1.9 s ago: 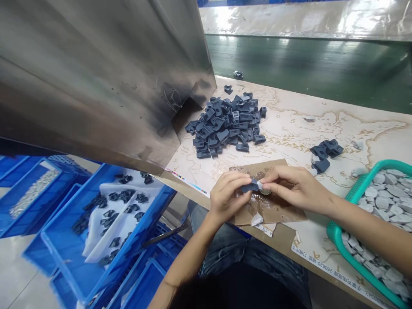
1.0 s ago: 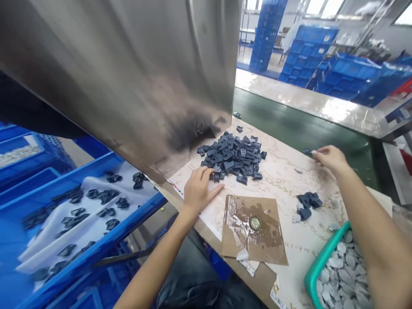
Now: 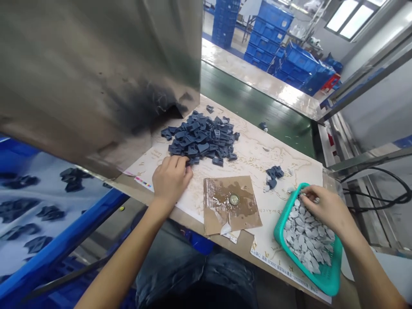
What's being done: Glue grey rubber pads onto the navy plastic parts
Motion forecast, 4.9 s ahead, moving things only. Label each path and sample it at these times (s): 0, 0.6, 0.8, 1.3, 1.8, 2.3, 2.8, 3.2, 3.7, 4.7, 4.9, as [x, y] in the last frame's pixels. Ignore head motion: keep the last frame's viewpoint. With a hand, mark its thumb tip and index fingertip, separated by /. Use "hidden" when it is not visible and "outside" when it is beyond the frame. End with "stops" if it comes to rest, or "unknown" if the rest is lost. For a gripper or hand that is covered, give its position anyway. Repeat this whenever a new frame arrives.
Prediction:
navy plastic part: hidden [174, 152] [180, 156] [183, 165] [188, 168] [196, 171] [214, 189] [225, 195] [229, 201] [291, 137] [281, 135]
grey rubber pad: hidden [253, 179] [239, 180] [238, 181] [234, 186] [228, 195] [238, 187] [239, 193] [239, 200] [285, 136] [276, 134]
left hand: [187, 164]/[189, 160] [176, 154]/[179, 147] [185, 158]/[188, 150] [189, 166]/[190, 166] [188, 170]/[196, 167] [198, 173]/[200, 168] [217, 193]/[219, 185] [225, 198]/[229, 189] [231, 203]/[233, 196] [178, 169]/[175, 169] [176, 175]/[168, 171]
right hand: [300, 196]/[301, 198] [260, 181]/[264, 176] [244, 180]/[242, 177] [237, 185]/[234, 179] [237, 189]/[232, 187] [234, 193]/[229, 195] [241, 191]/[238, 189] [246, 193]/[239, 197] [246, 200]/[237, 206] [288, 138]/[293, 142] [310, 166]/[313, 170]

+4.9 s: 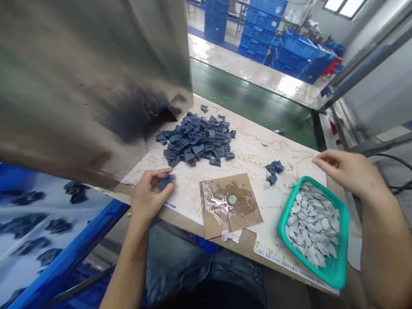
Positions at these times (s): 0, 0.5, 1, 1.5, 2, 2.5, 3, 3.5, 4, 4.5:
navy plastic part: [165, 181] [163, 177] [195, 181] [196, 183] [197, 183] [200, 187] [205, 189] [209, 191] [231, 195] [234, 201]
grey rubber pad: hidden hidden [302, 192] [233, 190] [227, 191] [229, 192] [231, 192] [233, 193] [252, 194] [250, 199]
left hand: [174, 180]/[166, 177] [172, 178]/[172, 171] [202, 185]/[204, 179] [202, 185]/[206, 180] [203, 186]/[206, 183] [206, 188]/[210, 183] [209, 190]/[212, 184] [211, 191]/[216, 189] [227, 196]/[227, 196] [220, 192]/[222, 206]
right hand: [312, 161]/[315, 164] [300, 203]/[298, 196] [304, 194]/[303, 189] [238, 189]/[238, 186] [231, 186]/[237, 190] [226, 195]/[237, 200] [225, 198]/[237, 204] [232, 184]/[241, 189] [241, 185]/[245, 189] [236, 196]/[234, 198]

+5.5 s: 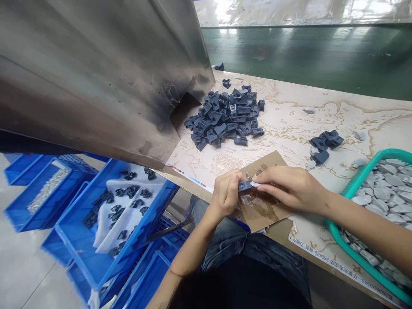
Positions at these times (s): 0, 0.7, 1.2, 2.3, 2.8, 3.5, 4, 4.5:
navy plastic part: [245, 185] [237, 180] [235, 175] [232, 71] stops
grey rubber pad: [255, 184] [241, 181] [235, 172] [238, 73] stops
navy plastic part: hidden hidden hidden [206, 150] [210, 149] [219, 147] [212, 165] [221, 165]
grey rubber pad: hidden hidden hidden hidden [382, 190] [298, 171] [277, 169] [272, 176]
left hand: [235, 174]/[245, 191] [242, 158]/[250, 187] [234, 150]/[259, 168] [210, 152]/[207, 139] [211, 157]/[209, 153] [212, 150]/[221, 143] [202, 149]/[220, 167] [220, 154]/[225, 160]
right hand: [260, 187]/[252, 188] [259, 187]/[255, 186] [256, 179]/[250, 175] [395, 203]/[393, 195] [379, 191]/[374, 184] [288, 175]/[292, 169] [273, 169]/[276, 167] [268, 173]/[273, 178]

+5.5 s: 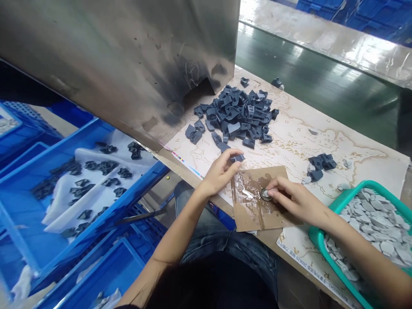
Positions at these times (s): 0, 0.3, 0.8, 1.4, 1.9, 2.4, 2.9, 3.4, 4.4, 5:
navy plastic part: [236, 158] [245, 171] [264, 185] [268, 181] [272, 183] [275, 191] [281, 173] [344, 105] [320, 92] [320, 92]
grey rubber pad: [265, 194] [280, 187] [287, 183] [291, 183] [290, 184] [287, 192] [299, 176] [348, 112] [327, 98] [327, 98]
left hand: [240, 162]/[242, 154] [248, 173]/[249, 166] [269, 192]/[268, 184] [268, 185]/[279, 177] [270, 186]/[283, 181] [271, 194]/[283, 191] [263, 177]/[265, 155] [227, 152]/[230, 140] [214, 148]/[211, 142] [214, 147]/[212, 137]
right hand: [267, 190]/[268, 196] [279, 183]/[277, 186] [287, 182]/[279, 178] [299, 181]/[292, 186] [300, 183]/[292, 186] [293, 192]/[288, 195] [290, 176]/[290, 175] [352, 124]/[352, 125] [372, 207]/[378, 213] [317, 182]/[308, 170]

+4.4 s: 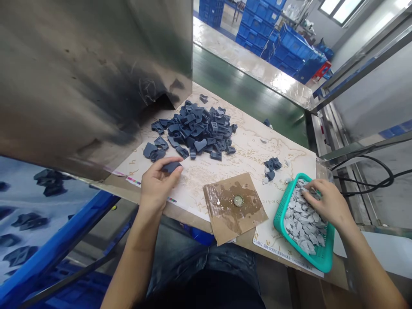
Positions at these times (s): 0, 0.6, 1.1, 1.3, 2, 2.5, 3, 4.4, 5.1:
navy plastic part: [171, 167] [173, 161] [195, 166] [202, 175] [212, 180] [209, 173] [215, 176] [226, 194] [227, 199]
grey rubber pad: hidden [272, 177] [244, 193] [240, 196] [236, 199] [236, 198] [235, 202] [244, 191] [238, 198]
left hand: [183, 164]/[178, 158] [182, 163]/[178, 153] [205, 169]/[200, 160] [212, 178]/[205, 172] [222, 179]/[218, 181] [209, 179]/[215, 173] [224, 181]/[219, 173] [234, 194]/[230, 192] [233, 198]/[227, 197]
right hand: [303, 190]/[306, 193] [272, 182]/[265, 172] [243, 192]/[241, 190] [239, 195]/[241, 196] [238, 199]/[237, 205] [239, 196]/[238, 200] [238, 201]/[239, 206] [248, 189]/[247, 192] [243, 198]/[242, 200]

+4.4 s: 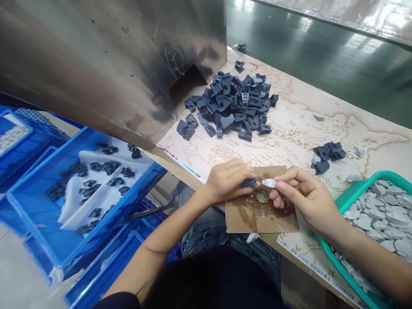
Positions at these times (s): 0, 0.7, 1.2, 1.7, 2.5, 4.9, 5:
navy plastic part: [249, 183] [249, 189] [251, 193] [250, 197] [317, 124] [320, 86] [320, 86]
grey rubber pad: [270, 183] [261, 190] [259, 194] [257, 198] [330, 128] [327, 92] [327, 92]
left hand: [259, 184]/[254, 181] [257, 189]/[250, 185] [255, 187]/[249, 188] [255, 186]/[248, 190] [242, 153]/[238, 132] [215, 199]/[218, 200] [218, 196]/[221, 197]
right hand: [275, 182]/[276, 185] [266, 191]/[268, 193] [261, 194]/[265, 198] [260, 195]/[265, 202] [323, 127]/[331, 127] unknown

